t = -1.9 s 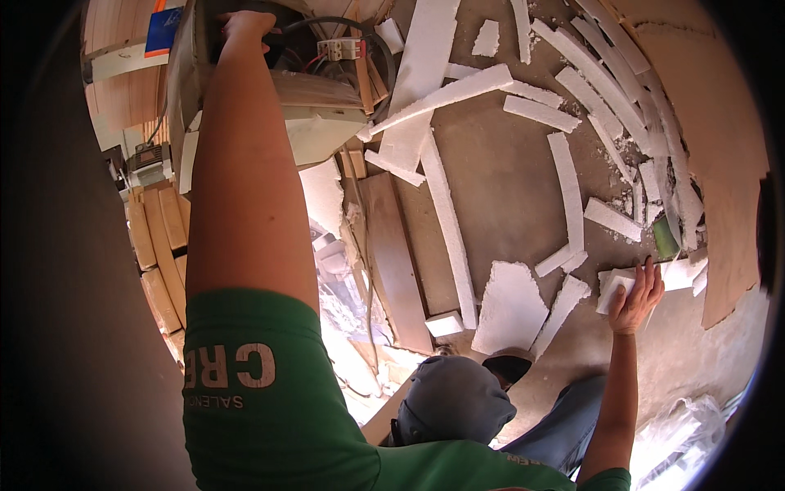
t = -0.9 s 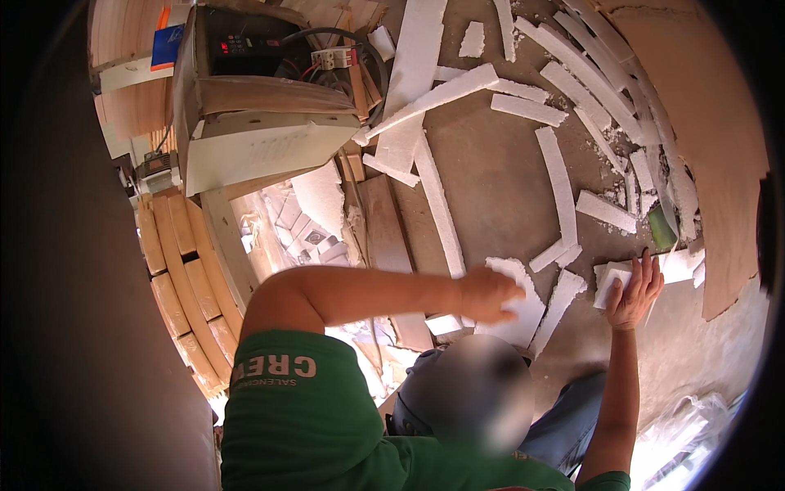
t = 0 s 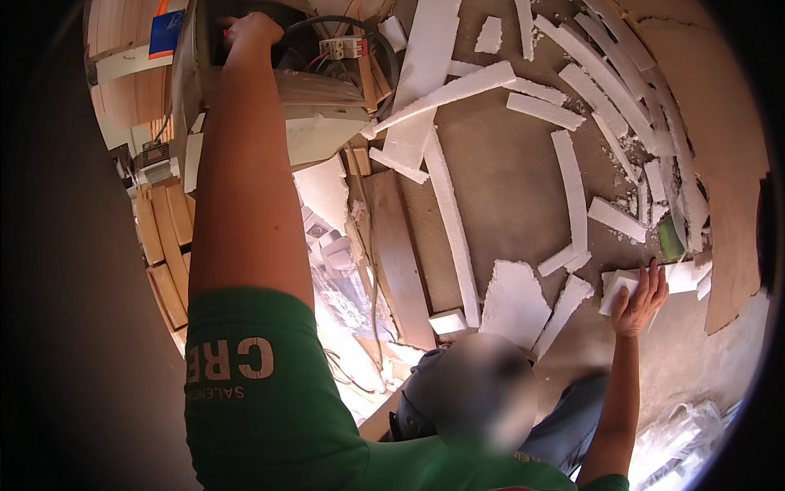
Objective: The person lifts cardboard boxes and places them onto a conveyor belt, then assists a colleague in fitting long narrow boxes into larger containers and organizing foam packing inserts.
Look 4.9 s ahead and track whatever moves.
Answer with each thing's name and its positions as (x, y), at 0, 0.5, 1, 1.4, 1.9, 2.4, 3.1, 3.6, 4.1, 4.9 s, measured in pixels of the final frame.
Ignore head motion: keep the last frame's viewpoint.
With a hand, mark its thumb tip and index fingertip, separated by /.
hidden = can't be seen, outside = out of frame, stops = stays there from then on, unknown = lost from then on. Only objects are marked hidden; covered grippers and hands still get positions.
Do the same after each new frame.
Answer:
left hand: (273, 33)/(252, 23) (276, 29)/(249, 19) (290, 24)/(264, 5) (280, 26)/(249, 15) (276, 24)/(247, 15) (504, 331)/(504, 315) (507, 477)/(518, 461) (519, 481)/(528, 465) (511, 478)/(522, 463) (488, 477)/(491, 460)
right hand: (627, 287)/(646, 265) (628, 285)/(648, 263) (628, 286)/(647, 264) (627, 287)/(647, 264) (628, 286)/(647, 264) (625, 285)/(645, 263) (634, 292)/(654, 273) (667, 336)/(680, 323) (666, 339)/(681, 326) outside

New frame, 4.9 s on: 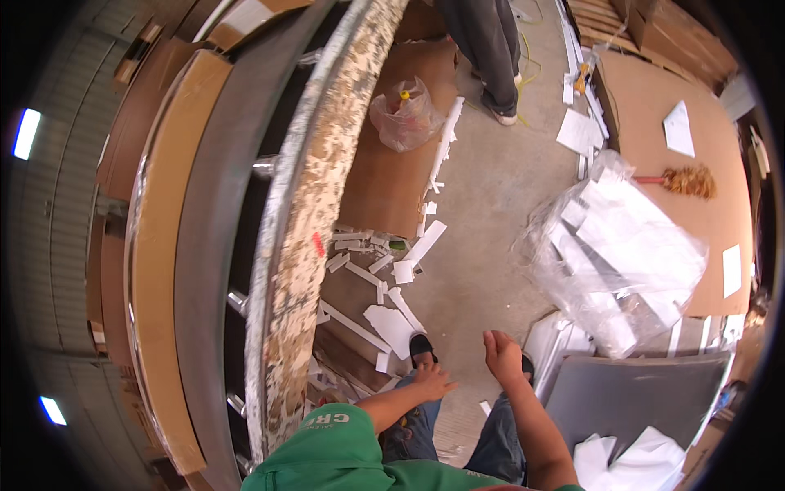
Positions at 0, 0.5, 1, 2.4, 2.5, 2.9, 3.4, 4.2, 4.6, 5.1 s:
left hand: (457, 385)/(448, 378) (251, 457)/(276, 440) (237, 486)/(238, 482) (184, 416)/(157, 406) (183, 412)/(157, 402) (179, 405)/(154, 394) (178, 392)/(149, 380) (168, 364)/(146, 352) (173, 358)/(144, 341) (171, 344)/(143, 327)
right hand: (488, 333)/(489, 342) (582, 416)/(596, 390) (528, 397)/(539, 372) (179, 289)/(177, 281) (183, 291)/(181, 283) (200, 295)/(199, 287) (192, 293)/(190, 284) (271, 402)/(265, 388) (409, 439)/(405, 427) (423, 449)/(422, 437)

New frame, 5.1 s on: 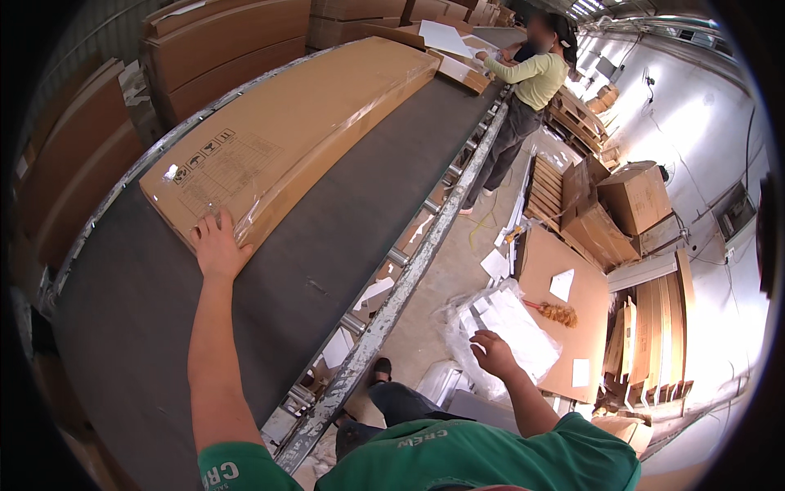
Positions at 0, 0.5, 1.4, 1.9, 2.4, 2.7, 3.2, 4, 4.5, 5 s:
left hand: (246, 248)/(222, 211) (244, 242)/(222, 199) (235, 257)/(213, 209) (335, 113)/(319, 109) (355, 100)/(337, 99) (361, 96)/(344, 96) (370, 92)/(355, 90) (448, 93)/(442, 90) (498, 377)/(493, 386) (464, 398)/(456, 404)
right hand: (473, 348)/(472, 342) (504, 286)/(503, 280) (511, 195)/(509, 192) (493, 112)/(491, 109) (493, 114)/(493, 109) (494, 114)/(494, 110) (495, 113)/(495, 110) (501, 124)/(500, 118) (452, 170)/(444, 160) (340, 240)/(324, 237)

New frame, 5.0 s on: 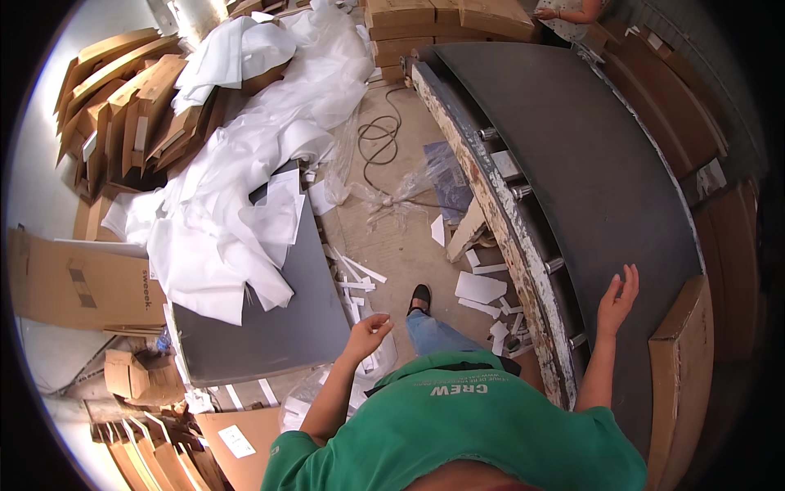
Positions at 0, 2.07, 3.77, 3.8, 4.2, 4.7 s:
long flat taped cardboard box: hidden (507, 21) (514, 42) (517, 44) (540, 61) (546, 79)
left hand: (393, 327)/(388, 320) (472, 6)/(478, 24) (467, 16)/(462, 13) (471, 18)/(469, 14) (472, 38)/(474, 35) (462, 11)/(466, 24)
right hand: (618, 281)/(624, 268) (561, 32)/(574, 38) (465, 86)/(494, 81) (466, 88)/(495, 84) (520, 155)/(552, 146) (573, 220)/(571, 238)

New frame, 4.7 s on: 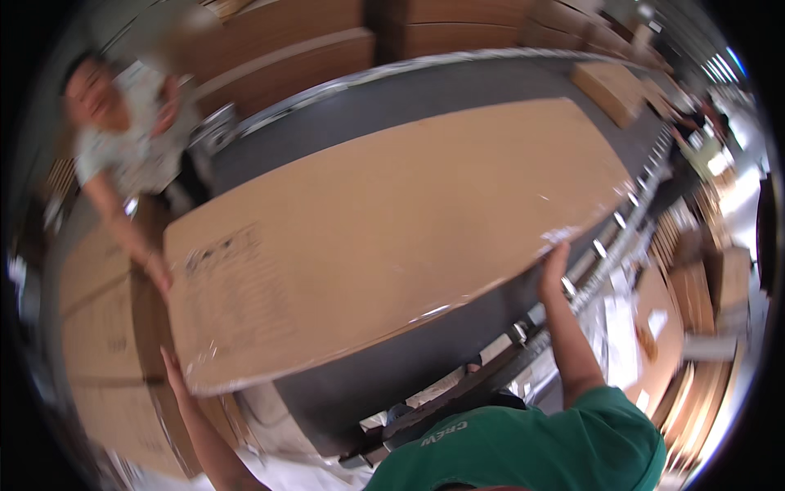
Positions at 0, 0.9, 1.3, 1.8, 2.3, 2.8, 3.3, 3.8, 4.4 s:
long flat taped cardboard box: (386, 233) (487, 145) (485, 148) (476, 156) stops
long flat taped cardboard box: (123, 423) (123, 423) (123, 423) (123, 423) (123, 423) (130, 426) (132, 423) (149, 436) (166, 434)
left hand: (164, 346)/(184, 338) (333, 217)/(343, 222) (346, 392)/(340, 387) outside outside (186, 466)/(197, 462) (189, 479)/(196, 471) outside/(259, 484) (168, 483)/(171, 469)
right hand: (565, 232)/(555, 228) (533, 151)/(535, 138) (526, 154)/(531, 142) (338, 357)/(330, 336) (231, 427)/(245, 423) (164, 370)/(188, 369) (176, 370)/(179, 375) (238, 375)/(236, 379) (230, 405)/(229, 411)

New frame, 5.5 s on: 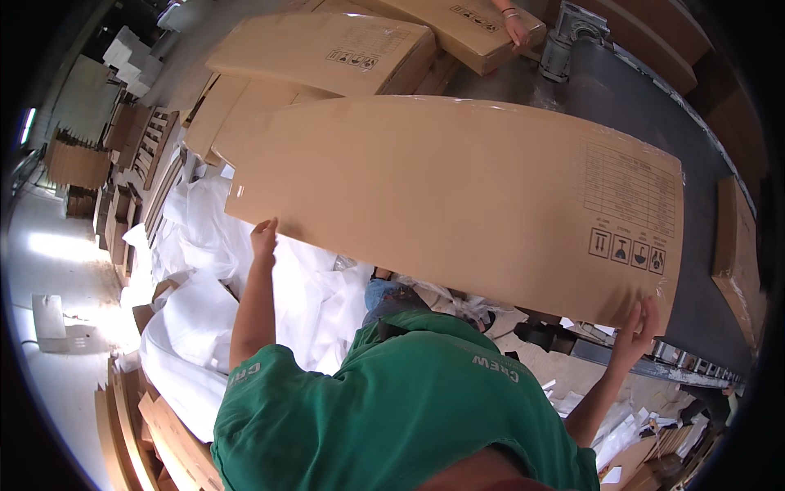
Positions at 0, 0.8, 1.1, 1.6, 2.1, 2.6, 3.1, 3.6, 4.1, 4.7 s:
long flat taped cardboard box: (448, 190) (434, 182) (480, 187) (563, 192) (587, 214) (624, 325) (675, 417) (697, 391) (711, 376) (711, 393)
left hand: (276, 219)/(275, 223) (248, 176)/(258, 190) (244, 181)/(258, 195) (309, 217)/(313, 245) (381, 123)/(366, 124) (471, 250)/(481, 270) (589, 456)/(590, 451) (689, 355)/(696, 342) (708, 360)/(708, 338) (717, 352)/(721, 329)
right hand: (639, 308)/(646, 299) (484, 288)/(474, 263) (539, 293)/(526, 269) (639, 222)/(655, 236) (473, 347)/(451, 338) (531, 417)/(530, 400) (590, 480)/(596, 468) (583, 483)/(586, 470) (585, 490)/(583, 477) (618, 485)/(615, 474)

